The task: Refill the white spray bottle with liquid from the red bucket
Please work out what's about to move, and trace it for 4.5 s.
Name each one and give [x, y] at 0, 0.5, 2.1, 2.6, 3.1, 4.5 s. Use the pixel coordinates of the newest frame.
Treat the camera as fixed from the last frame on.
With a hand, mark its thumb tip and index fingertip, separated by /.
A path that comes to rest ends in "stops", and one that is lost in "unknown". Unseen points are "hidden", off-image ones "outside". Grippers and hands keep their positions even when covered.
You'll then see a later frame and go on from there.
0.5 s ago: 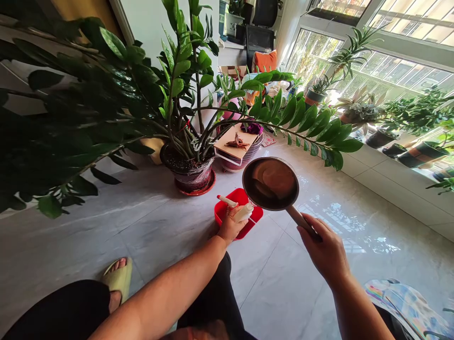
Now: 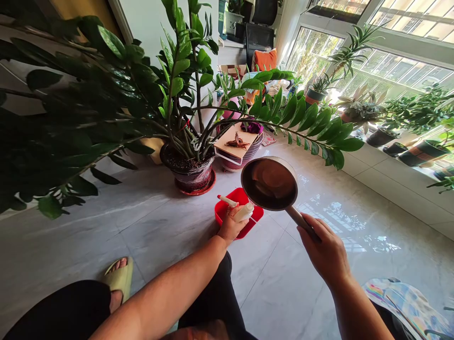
white spray bottle: [243, 212] [243, 213] [234, 211] [234, 209] [233, 210] [241, 212]
white and red trigger spray head: [228, 201] [228, 201] [217, 200] [216, 198] [215, 198] [224, 201]
metal water ladle: [270, 184] [269, 185] hidden [239, 214] [246, 206] [270, 187]
left hand: [247, 220]/[246, 206] [247, 220]/[245, 207] [240, 214]/[236, 204] [239, 212]/[234, 202] [238, 213]/[233, 202] [242, 218]/[241, 206]

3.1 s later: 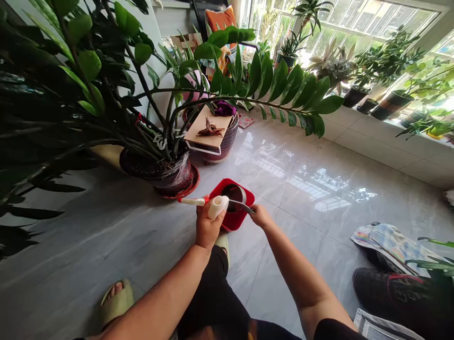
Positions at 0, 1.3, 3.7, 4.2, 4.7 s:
white spray bottle: [217, 208] [227, 207] hidden [228, 208] [228, 208]
white and red trigger spray head: [193, 201] [206, 200] hidden [208, 199] [208, 200]
metal water ladle: [233, 198] [248, 176] stops
left hand: [223, 210]/[215, 200] [230, 213]/[226, 201] unknown
right hand: [247, 210]/[247, 214] [286, 218]/[282, 205] [288, 221]/[285, 206] stops

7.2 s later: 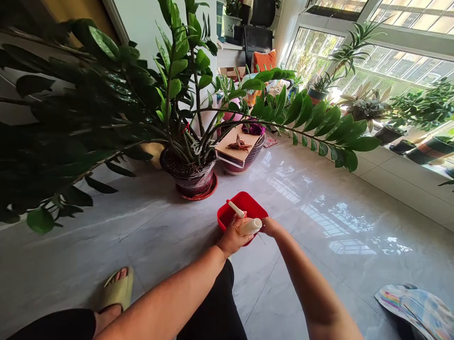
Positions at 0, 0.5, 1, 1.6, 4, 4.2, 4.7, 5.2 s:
white spray bottle: [248, 228] [252, 232] [254, 232] [244, 223] hidden hidden hidden outside
white and red trigger spray head: [236, 209] [242, 212] [250, 211] [295, 205] hidden hidden hidden hidden
left hand: [253, 236]/[255, 221] [255, 241]/[261, 226] [258, 244]/[261, 227] [251, 231]/[247, 215] unknown

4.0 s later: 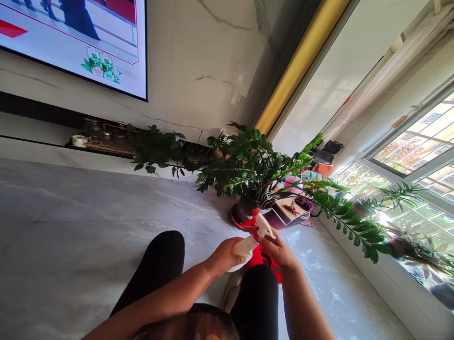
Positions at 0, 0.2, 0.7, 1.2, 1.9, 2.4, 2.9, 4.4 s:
white and red trigger spray head: [262, 225] [264, 227] [265, 228] [267, 229] [268, 228] [269, 232] stops
left hand: [247, 260]/[249, 248] [249, 261]/[251, 248] [250, 259]/[252, 247] [250, 259]/[253, 246] [253, 259]/[255, 249] [254, 260]/[256, 249] [252, 261]/[256, 251] [256, 261]/[258, 250]
right hand: [258, 237]/[252, 230] [261, 241]/[255, 231] [256, 243]/[256, 233] [261, 240]/[255, 232] [265, 242]/[261, 233] [263, 242]/[264, 234] [260, 244]/[263, 239] [265, 244]/[263, 234]

